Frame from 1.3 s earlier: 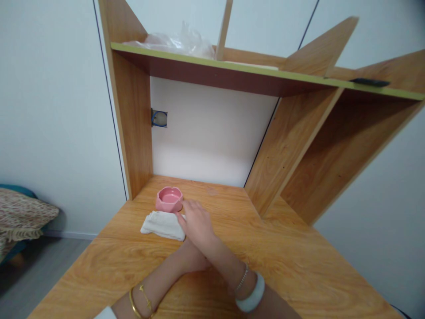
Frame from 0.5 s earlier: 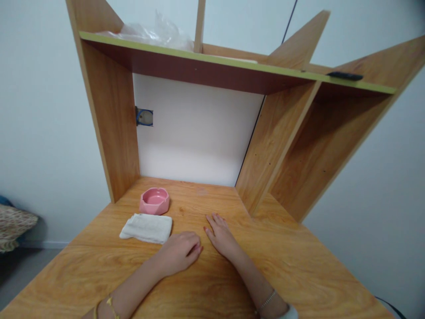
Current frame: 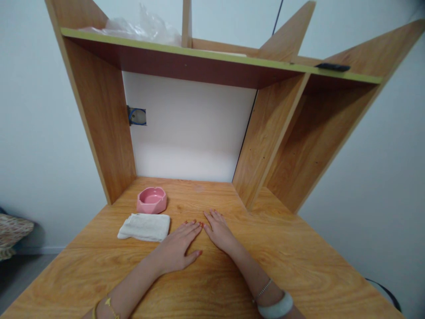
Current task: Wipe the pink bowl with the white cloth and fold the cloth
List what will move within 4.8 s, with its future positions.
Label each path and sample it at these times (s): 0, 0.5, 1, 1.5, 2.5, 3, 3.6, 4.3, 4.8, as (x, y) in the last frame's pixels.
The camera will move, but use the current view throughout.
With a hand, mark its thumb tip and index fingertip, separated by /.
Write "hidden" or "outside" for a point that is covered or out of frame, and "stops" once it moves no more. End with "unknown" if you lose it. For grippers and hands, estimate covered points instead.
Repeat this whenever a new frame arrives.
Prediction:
pink bowl: (152, 200) (152, 200) (152, 200) (152, 200) (153, 202) (169, 208) (175, 218) (187, 216) (192, 210)
white cloth: (145, 227) (145, 227) (145, 227) (145, 227) (228, 196) (200, 208) (200, 225) (204, 231) (204, 232)
left hand: (200, 255)/(204, 229) (203, 254)/(203, 232) (200, 250)/(203, 231) (196, 248)/(202, 230) (146, 197)/(145, 205) (162, 209)/(162, 207) (179, 211)/(176, 207) (182, 215)/(185, 207) (190, 218)/(186, 197)
right hand: (204, 225)/(204, 214) (204, 224)/(204, 214) (201, 219)/(198, 216) (153, 221)/(154, 219) (229, 174)/(229, 177) (202, 191)/(201, 194) (197, 209)/(199, 203) (196, 213)/(199, 200) (203, 209)/(203, 201)

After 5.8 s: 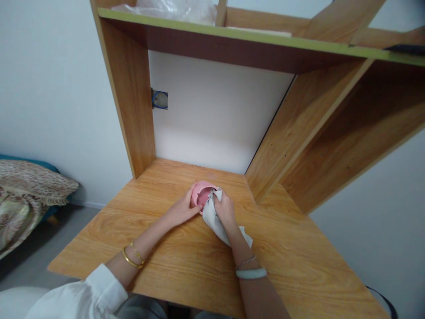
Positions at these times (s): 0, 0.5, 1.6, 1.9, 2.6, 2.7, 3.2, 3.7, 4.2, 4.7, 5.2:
pink bowl: (203, 196) (203, 202) (203, 198) (202, 198) (203, 200) (203, 205) (200, 200) (200, 200) (198, 206) (201, 200) (200, 186)
white cloth: (214, 221) (217, 224) (214, 223) (214, 223) (214, 225) (215, 226) (213, 225) (215, 228) stops
left hand: (202, 205)/(196, 182) (201, 203)/(207, 186) (198, 198)/(207, 184) (196, 197)/(203, 183) (196, 202)/(201, 186) (199, 200)/(208, 188) (194, 203)/(197, 189) (196, 208)/(200, 182) (198, 207)/(206, 190) (195, 202)/(205, 183) (192, 196)/(198, 173)
right hand: (213, 195)/(213, 189) (214, 196)/(215, 186) (213, 197)/(217, 186) (210, 195)/(218, 181) (213, 197)/(219, 183) (213, 198)/(218, 182) (212, 198)/(217, 182) (214, 197)/(218, 182) (209, 198)/(209, 183) (211, 194)/(218, 179) (210, 191)/(216, 177)

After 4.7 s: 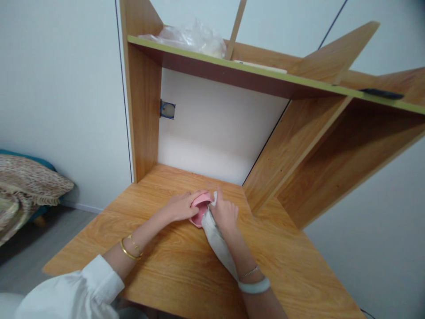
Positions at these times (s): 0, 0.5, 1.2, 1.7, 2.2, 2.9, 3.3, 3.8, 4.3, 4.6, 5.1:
pink bowl: (201, 208) (201, 195) (203, 199) (200, 201) (185, 193) (232, 203) (236, 208) stops
white cloth: (216, 240) (214, 239) (215, 239) (215, 240) (201, 245) (208, 244) (208, 243) (204, 240) (208, 243) (207, 243) (217, 256)
left hand: (196, 210)/(205, 192) (193, 204)/(200, 181) (201, 200)/(204, 185) (194, 207)/(197, 184) (183, 192)/(184, 195) (191, 201)/(193, 195) (168, 226)/(174, 225) (178, 244)/(187, 240) (186, 251)/(195, 244) (187, 249)/(195, 247) (173, 237)/(178, 237)
right hand: (211, 202)/(218, 188) (210, 200)/(216, 186) (211, 200)/(222, 185) (213, 199)/(222, 184) (190, 212)/(206, 195) (243, 205)/(238, 207) (246, 209)/(243, 213) (222, 254)/(222, 244) (231, 266)/(231, 262) (225, 269)/(223, 260) (262, 298)/(251, 293)

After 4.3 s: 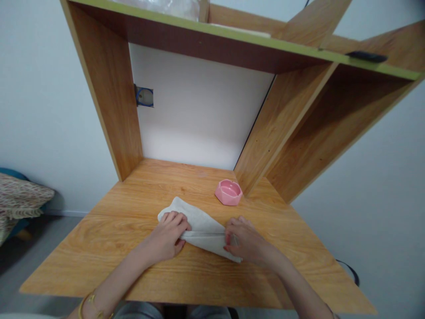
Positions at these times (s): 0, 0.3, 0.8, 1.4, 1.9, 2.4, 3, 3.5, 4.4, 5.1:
white cloth: (203, 230) (202, 230) (212, 241) (215, 251) (219, 251) (219, 250) (206, 243) (181, 238) (233, 215) (230, 212)
left hand: (181, 242)/(189, 234) (182, 240)/(190, 237) (165, 232)/(171, 230) (166, 261)/(176, 255) (176, 231)/(177, 229) (207, 254)/(213, 253) (193, 240)/(196, 231) (163, 228)/(166, 222) (173, 228)/(175, 221) (179, 221)/(182, 213)
right hand: (226, 248)/(226, 244) (221, 252)/(218, 244) (256, 272)/(246, 269) (252, 289)/(249, 290) (252, 251)/(252, 256) (254, 252)/(263, 260) (212, 215)/(212, 207) (195, 212)/(189, 210) (248, 218)/(252, 225) (233, 201)/(232, 198)

